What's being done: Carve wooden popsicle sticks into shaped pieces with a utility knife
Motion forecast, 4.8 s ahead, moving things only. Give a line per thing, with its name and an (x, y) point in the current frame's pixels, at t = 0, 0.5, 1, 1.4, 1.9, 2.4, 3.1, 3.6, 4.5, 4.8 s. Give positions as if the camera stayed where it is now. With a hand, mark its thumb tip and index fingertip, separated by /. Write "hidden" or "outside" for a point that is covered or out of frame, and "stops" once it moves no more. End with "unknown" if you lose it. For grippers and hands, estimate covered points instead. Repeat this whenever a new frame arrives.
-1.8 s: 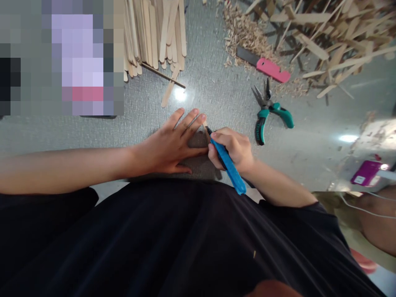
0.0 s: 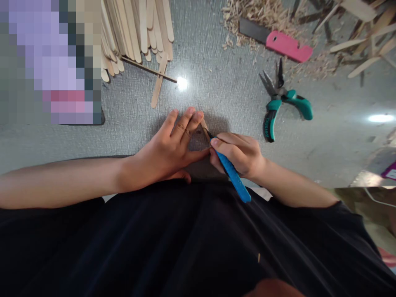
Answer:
blue utility knife: (230, 169) (231, 170) (231, 177) (224, 180) (230, 184) (233, 175) (229, 175) (230, 177) (224, 177) (225, 177)
wooden popsicle stick: (207, 133) (207, 133) (203, 139) (200, 143) (203, 143) (197, 138) (197, 141) (194, 141) (191, 140) (191, 140)
left hand: (187, 176)/(216, 144) (188, 175)/(215, 144) (186, 162)/(184, 149) (198, 158)/(197, 129) (207, 152)/(196, 129) (195, 155)/(199, 126) (193, 157)/(201, 125) (191, 156)/(201, 128) (188, 153)/(202, 126) (188, 156)/(201, 123)
right hand: (212, 149)/(209, 147) (213, 151)/(209, 148) (211, 159)/(205, 156) (205, 162)/(200, 157) (211, 164)/(207, 160) (212, 160)/(203, 158) (209, 163)/(200, 156) (210, 164)/(200, 158) (207, 161)/(197, 155) (205, 162)/(194, 156)

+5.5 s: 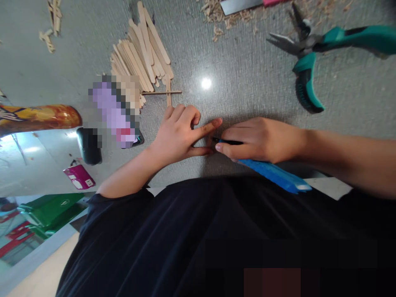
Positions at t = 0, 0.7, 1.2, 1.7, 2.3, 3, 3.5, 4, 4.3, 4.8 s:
blue utility knife: (260, 167) (264, 167) (271, 170) (269, 168) (255, 171) (252, 170) (254, 169) (258, 163) (255, 164) (251, 173)
left hand: (211, 149)/(220, 120) (211, 151)/(221, 120) (211, 154)/(221, 120) (212, 155)/(213, 122) (205, 133)/(206, 133) (203, 132)/(207, 134) (203, 132)/(207, 134) (202, 131)/(206, 134) (203, 130)/(206, 134) (217, 132)/(208, 126)
right hand: (227, 154)/(221, 152) (228, 151)/(222, 151) (233, 152)/(226, 152) (233, 153)/(225, 155) (220, 158)/(227, 159) (224, 153)/(216, 154) (225, 157)/(218, 155) (225, 155)/(229, 160) (226, 155)/(218, 157) (224, 157)/(216, 155)

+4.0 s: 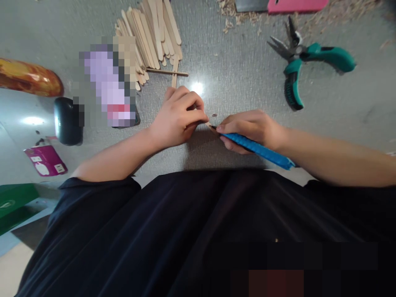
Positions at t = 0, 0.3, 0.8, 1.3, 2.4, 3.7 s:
blue utility knife: (252, 147) (250, 147) (245, 158) (247, 157) (251, 159) (254, 161)
left hand: (202, 117)/(204, 122) (203, 116)/(204, 122) (215, 120)/(207, 115) (213, 117)/(204, 115) (208, 118)/(201, 117) (207, 118)/(201, 117)
right hand: (223, 139)/(225, 146) (224, 140)/(216, 141) (221, 144)/(213, 141) (221, 144)/(215, 141) (225, 141)/(218, 141) (228, 142)/(220, 143)

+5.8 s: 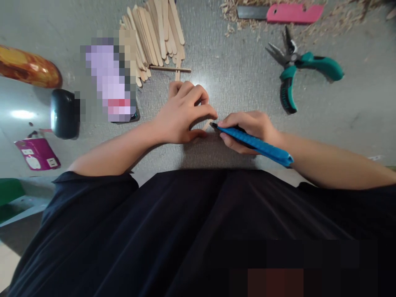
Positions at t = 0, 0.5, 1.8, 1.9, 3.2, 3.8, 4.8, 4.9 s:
blue utility knife: (252, 143) (246, 149) (253, 155) (253, 153) (278, 34) (240, 94) (235, 97) (234, 98)
wooden popsicle stick: (208, 126) (207, 128) (206, 126) (205, 125) (208, 78) (206, 82) (212, 85) (210, 86)
left hand: (208, 137)/(213, 117) (210, 136)/(211, 117) (205, 133)/(214, 119) (205, 132)/(212, 119) (217, 72)/(204, 87) (214, 85)/(202, 96) (213, 91)/(204, 104) (213, 90)/(203, 105)
right hand: (223, 138)/(218, 130) (220, 141)/(218, 138) (226, 143)/(218, 141) (228, 142)/(220, 139) (255, 56)/(258, 11) (222, 109)/(229, 97) (218, 104)/(235, 102) (218, 105)/(234, 102)

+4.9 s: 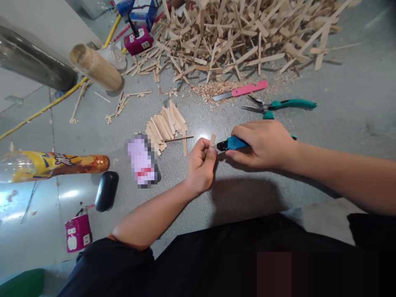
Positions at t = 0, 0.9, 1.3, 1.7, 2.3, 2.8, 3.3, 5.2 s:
blue utility knife: (235, 144) (234, 146) (237, 148) (237, 154) (239, 149) (237, 146) (237, 145) (266, 107)
wooden popsicle stick: (212, 142) (213, 143) (217, 149) (218, 154) (211, 146) (212, 146) (212, 146) (230, 131)
left hand: (215, 145)/(212, 155) (217, 146)/(216, 158) (221, 151)/(219, 167) (225, 157)/(221, 175) (213, 146)/(213, 163) stops
right hand: (224, 152)/(237, 146) (223, 155)/(240, 149) (224, 157)/(242, 150) (222, 165)/(238, 155) (224, 157)/(236, 151) (224, 153)/(238, 149) (224, 153)/(236, 149) (237, 117)/(248, 113)

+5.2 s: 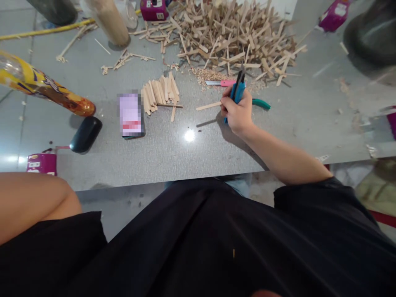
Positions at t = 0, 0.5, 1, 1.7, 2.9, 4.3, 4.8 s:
blue utility knife: (236, 92) (234, 92) (229, 99) (214, 114) (211, 119) stops
wooden popsicle stick: (210, 106) (208, 107) (207, 118) (189, 104) (193, 106) (194, 110) (194, 112)
right hand: (216, 93)/(225, 96) (224, 86)/(219, 96) (211, 106)/(215, 100) (203, 115)/(215, 121) (202, 119)/(209, 126) (199, 121)/(209, 123) (199, 122)/(211, 125)

